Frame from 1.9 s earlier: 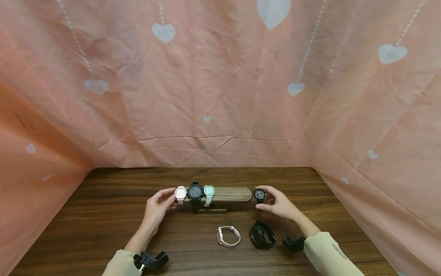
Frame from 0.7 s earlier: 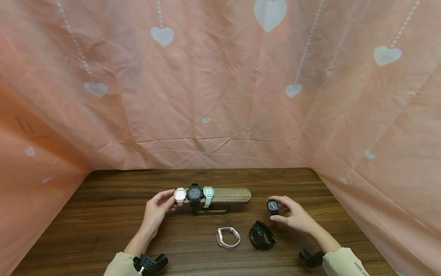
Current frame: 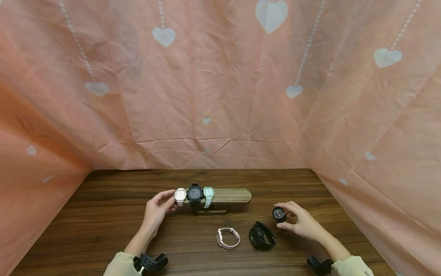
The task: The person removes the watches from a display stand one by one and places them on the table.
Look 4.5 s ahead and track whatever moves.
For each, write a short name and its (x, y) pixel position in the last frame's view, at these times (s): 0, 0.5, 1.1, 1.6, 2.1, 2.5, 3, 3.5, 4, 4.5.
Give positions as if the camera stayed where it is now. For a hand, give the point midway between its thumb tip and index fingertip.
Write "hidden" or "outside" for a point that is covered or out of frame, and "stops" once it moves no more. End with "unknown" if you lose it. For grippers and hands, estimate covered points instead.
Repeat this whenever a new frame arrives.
small black square-faced watch: (279, 215) (282, 222) (284, 228) (285, 231) (284, 233) (284, 233) (284, 233) (284, 233) hidden hidden
right hand: (279, 215) (283, 223) (283, 228) (283, 232) (281, 224) (275, 210) (262, 200) (252, 197) (249, 195) (248, 195)

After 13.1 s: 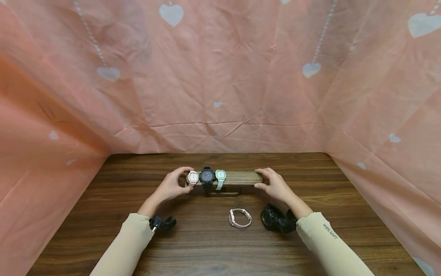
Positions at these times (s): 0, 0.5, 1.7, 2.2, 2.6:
pale pink square-faced watch: (193, 178) (188, 179) (186, 191) (195, 199) (203, 204)
left hand: (197, 180) (193, 182) (193, 194) (203, 202) (211, 208)

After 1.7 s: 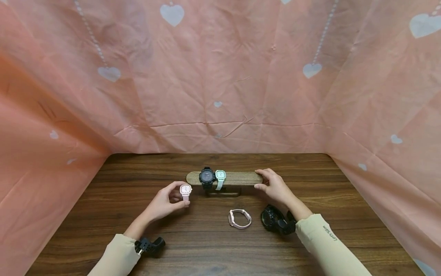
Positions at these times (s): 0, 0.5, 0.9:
pale pink square-faced watch: (185, 191) (195, 199) (203, 205)
left hand: (192, 194) (202, 202) (211, 208)

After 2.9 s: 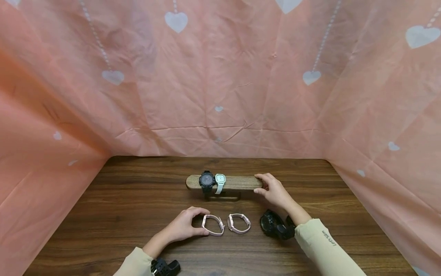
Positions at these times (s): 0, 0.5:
left hand: (214, 223) (210, 211)

